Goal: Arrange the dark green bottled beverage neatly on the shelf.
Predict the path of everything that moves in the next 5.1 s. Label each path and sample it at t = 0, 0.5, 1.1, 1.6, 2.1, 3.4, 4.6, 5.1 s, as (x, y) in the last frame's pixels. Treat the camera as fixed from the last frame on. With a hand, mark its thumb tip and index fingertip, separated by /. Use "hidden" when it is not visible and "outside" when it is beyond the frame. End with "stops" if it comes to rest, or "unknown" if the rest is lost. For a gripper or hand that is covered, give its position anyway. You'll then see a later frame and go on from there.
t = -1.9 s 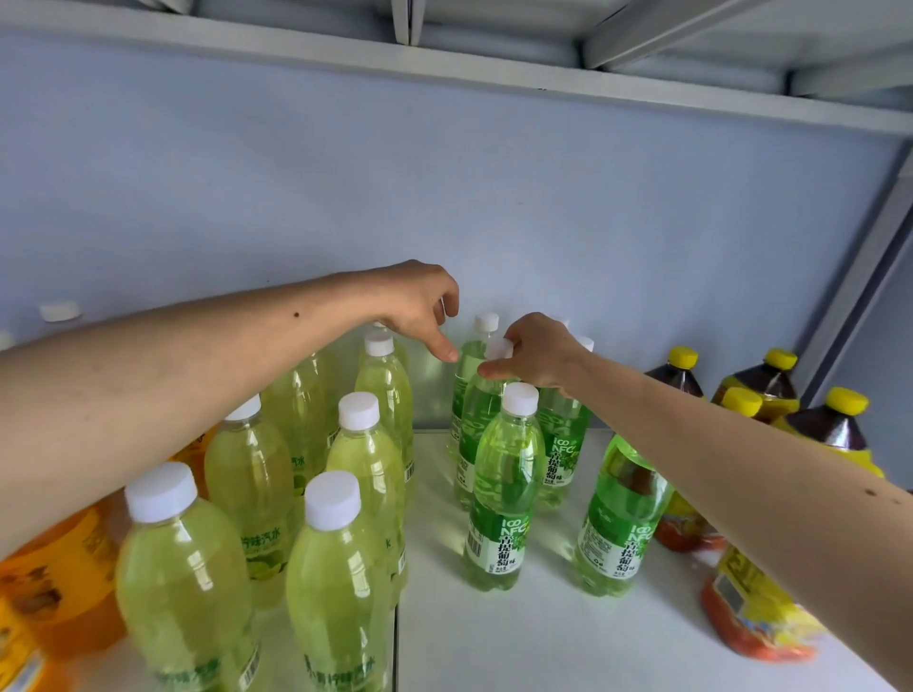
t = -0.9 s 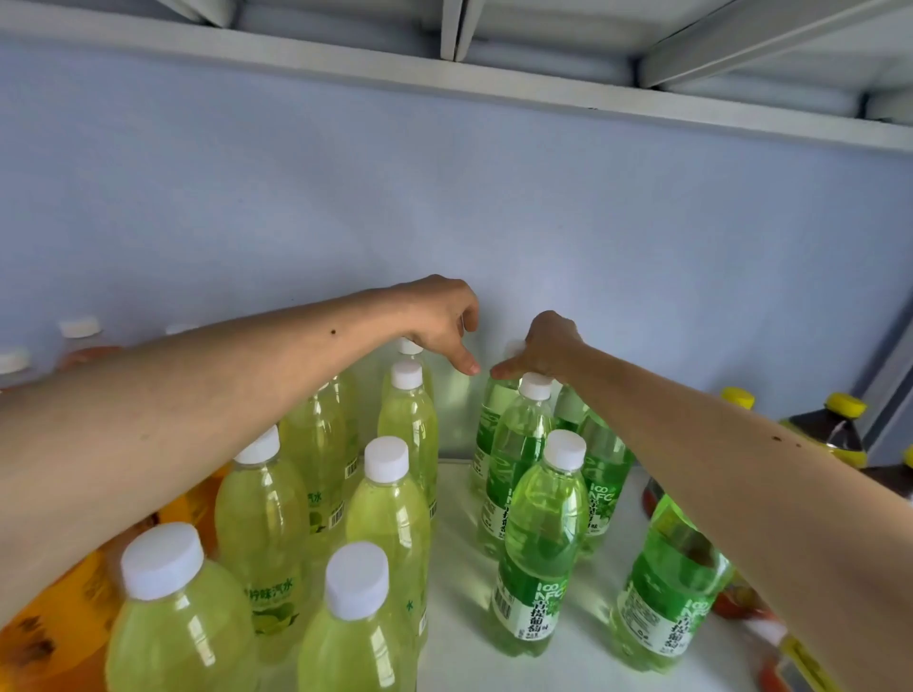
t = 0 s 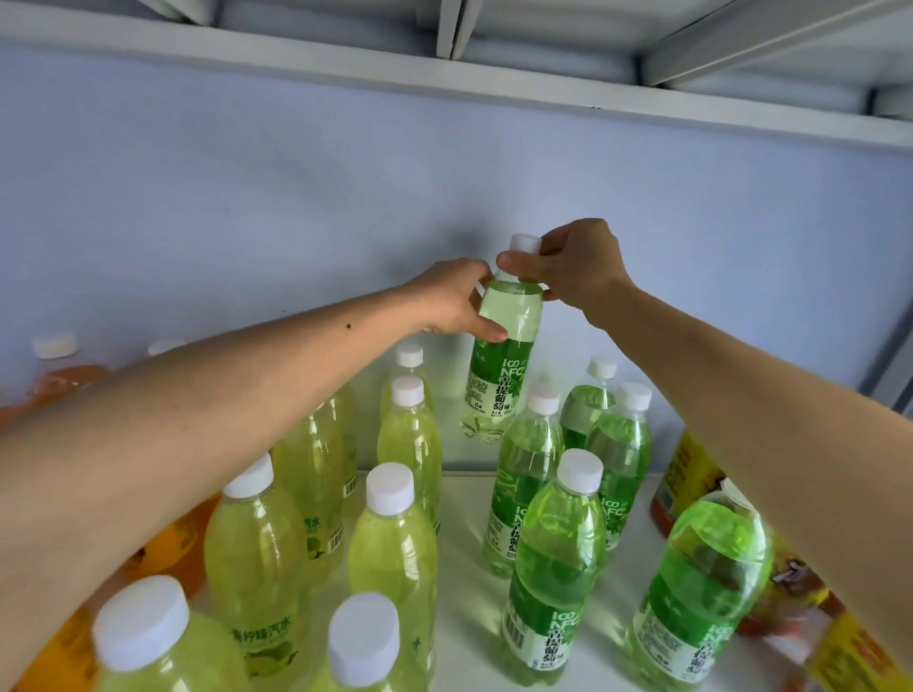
dark green grape soda bottle: (502, 342) (499, 410) (498, 427) (491, 412) stops
dark green grape soda bottle: (585, 411) (585, 411) (585, 411) (585, 411) (587, 422) (604, 404) (637, 487) (637, 487)
dark green grape soda bottle: (618, 464) (618, 464) (618, 464) (618, 464) (618, 464) (618, 464) (613, 480) (653, 373)
left hand: (506, 341)/(497, 297) (477, 375)/(469, 332) (478, 374)/(467, 330) (570, 356)/(554, 312) (579, 367)/(560, 325) (588, 343)/(573, 313) (600, 361)/(585, 331) (628, 419)/(611, 349)
right hand: (495, 262)/(532, 274) (488, 363)/(524, 359) (496, 375)/(529, 371) (604, 360)/(623, 347) (588, 374)/(605, 375) (587, 342)/(601, 348) (613, 426)/(626, 411) (669, 292)/(669, 288)

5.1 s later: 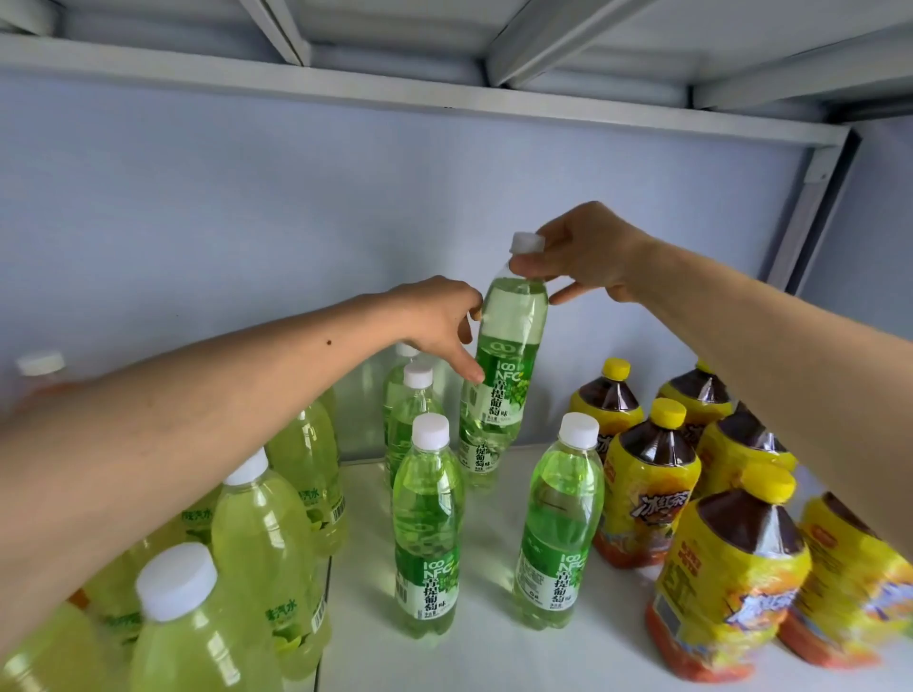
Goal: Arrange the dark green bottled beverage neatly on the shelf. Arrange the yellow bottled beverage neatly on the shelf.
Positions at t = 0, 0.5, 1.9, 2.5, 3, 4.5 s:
dark green grape soda bottle: (506, 342) (508, 338) (512, 423) stops
dark green grape soda bottle: (559, 524) (559, 524) (559, 524) (555, 528) (538, 530) (573, 548)
left hand: (487, 385)/(481, 325) (496, 367)/(480, 331) (516, 391)/(503, 333) (506, 528)/(493, 436) (520, 542)/(503, 447) outside/(657, 574)
right hand: (511, 269)/(518, 266) (502, 270)/(517, 267) (554, 353)/(564, 329) (549, 491)/(575, 438) (533, 493)/(569, 433) (758, 573)/(756, 490)

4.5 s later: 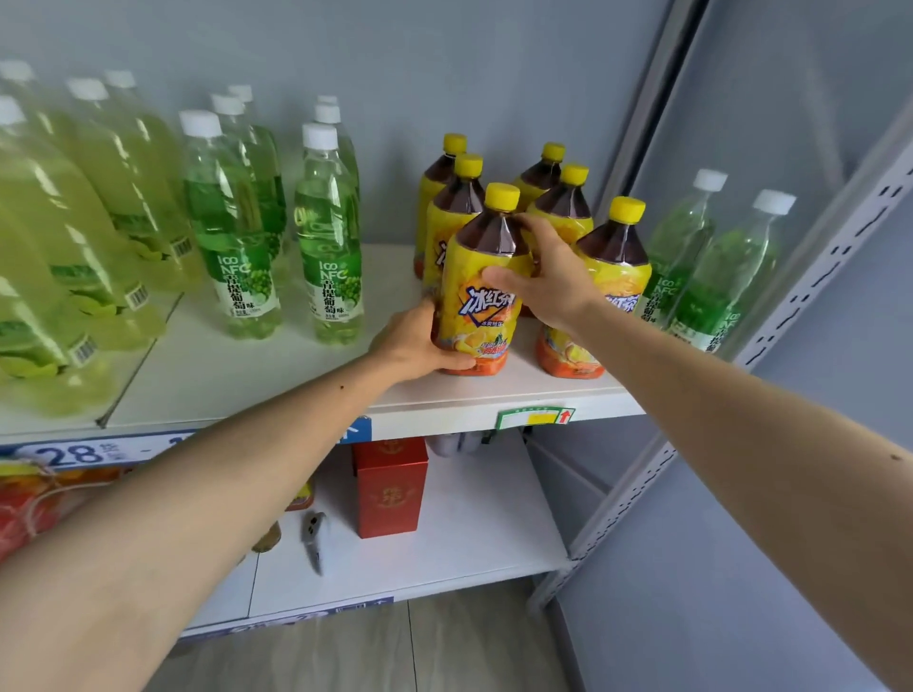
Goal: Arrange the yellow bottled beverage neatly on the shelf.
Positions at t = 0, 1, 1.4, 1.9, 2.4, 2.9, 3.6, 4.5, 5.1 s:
yellow iced tea bottle: (451, 221) (451, 221) (451, 221) (451, 221) (451, 221) (451, 221) (451, 221) (461, 211) (458, 193)
left hand: (485, 366)/(447, 307) (480, 368)/(443, 315) (518, 382)/(467, 395) (597, 362)/(549, 303) (592, 344)/(556, 315) (589, 370)/(556, 331) (454, 177)/(440, 160) (440, 166)/(444, 125) (447, 172)/(447, 141)
right hand: (482, 269)/(510, 218) (487, 274)/(513, 219) (593, 252)/(616, 229) (595, 277)/(629, 246) (598, 263)/(624, 242) (600, 281)/(643, 240) (478, 136)/(504, 136) (452, 144)/(480, 151) (448, 115)/(470, 123)

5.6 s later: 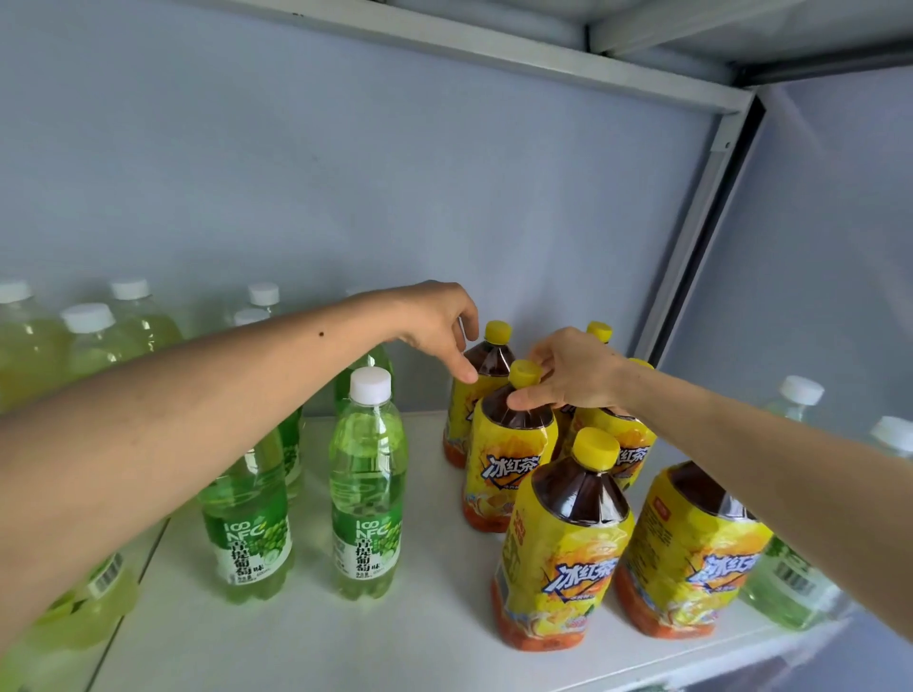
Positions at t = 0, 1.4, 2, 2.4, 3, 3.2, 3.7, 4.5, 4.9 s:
yellow iced tea bottle: (474, 397) (476, 332) (476, 356) (476, 388) (484, 378) stops
yellow iced tea bottle: (592, 342) (592, 342) (592, 342) (592, 342) (592, 342) (592, 342) (578, 374) (590, 335) (574, 376)
left hand: (479, 382)/(476, 338) (477, 325)/(461, 286) (464, 341)/(456, 300) (448, 349)/(443, 312) (529, 329)/(522, 298) (565, 328)/(555, 297) (569, 337)/(558, 301) (583, 331)/(565, 280) (567, 335)/(555, 284)
right hand: (501, 402)/(526, 379) (475, 270)/(489, 269) (472, 304)/(490, 299) (476, 350)/(494, 340) (582, 302)/(593, 283) (590, 337)/(604, 315) (578, 341)/(589, 331) (593, 289)/(601, 280) (573, 344)/(587, 337)

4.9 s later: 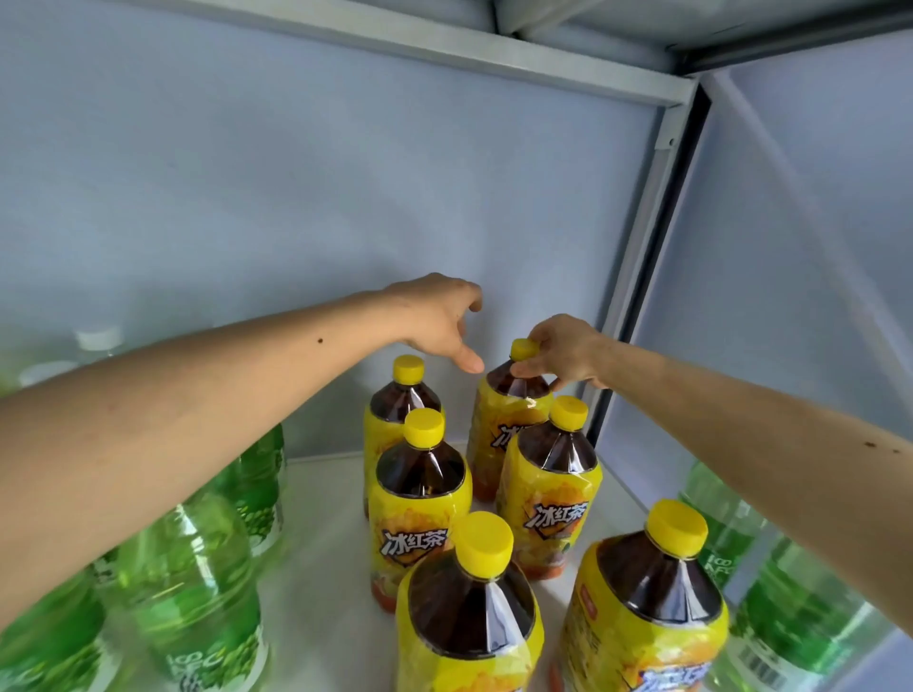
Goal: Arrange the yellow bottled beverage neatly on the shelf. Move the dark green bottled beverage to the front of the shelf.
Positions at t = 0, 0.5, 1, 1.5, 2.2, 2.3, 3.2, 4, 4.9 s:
yellow iced tea bottle: (549, 488) (549, 488) (547, 486) (562, 433) (554, 492) (553, 494) (565, 510) stops
dark green grape soda bottle: (792, 621) (792, 621) (792, 621) (792, 621) (792, 621) (792, 621) (792, 621) (792, 621) outside
dark green grape soda bottle: (718, 521) (718, 521) (718, 521) (718, 521) (718, 521) (718, 521) (718, 521) (718, 521) (731, 542)
left hand: (486, 370)/(478, 307) (502, 375)/(497, 314) (520, 403)/(520, 345) (555, 447)/(550, 380) (511, 442)/(522, 378) (509, 445)/(521, 382) (682, 498)/(660, 397) outside/(792, 592) (766, 659)/(666, 579)
right hand: (504, 375)/(523, 365) (523, 348)/(542, 342) (550, 443)/(552, 423) (576, 360)/(567, 346) (561, 437)/(556, 418) (561, 439)/(555, 421) (747, 437)/(756, 396) outside/(857, 616) outside

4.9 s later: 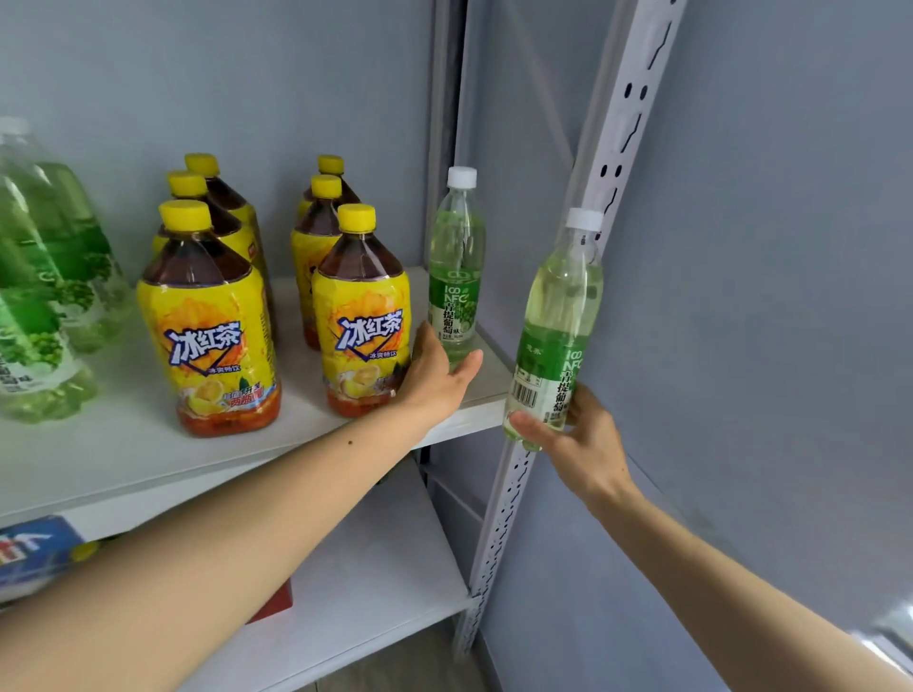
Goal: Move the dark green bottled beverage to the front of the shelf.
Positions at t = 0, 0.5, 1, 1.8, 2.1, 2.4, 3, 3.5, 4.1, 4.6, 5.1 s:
dark green grape soda bottle: (553, 332) (535, 331) (556, 344) (602, 356) (562, 348) (437, 337) outside outside outside outside outside
dark green grape soda bottle: (455, 271) (453, 263) (461, 269) (492, 300) (429, 289) (233, 281) outside outside outside outside outside
left hand: (477, 349)/(429, 320) (489, 318)/(423, 293) (494, 265)/(434, 251) (538, 297)/(494, 273) (482, 287)/(437, 253) (277, 288)/(258, 240) outside outside outside outside outside
right hand: (512, 416)/(539, 390) (505, 425)/(528, 395) (529, 440)/(551, 404) (554, 474)/(581, 433) (511, 483)/(546, 440) (381, 519)/(438, 462) outside outside outside/(12, 410) outside/(21, 418) outside/(25, 423)

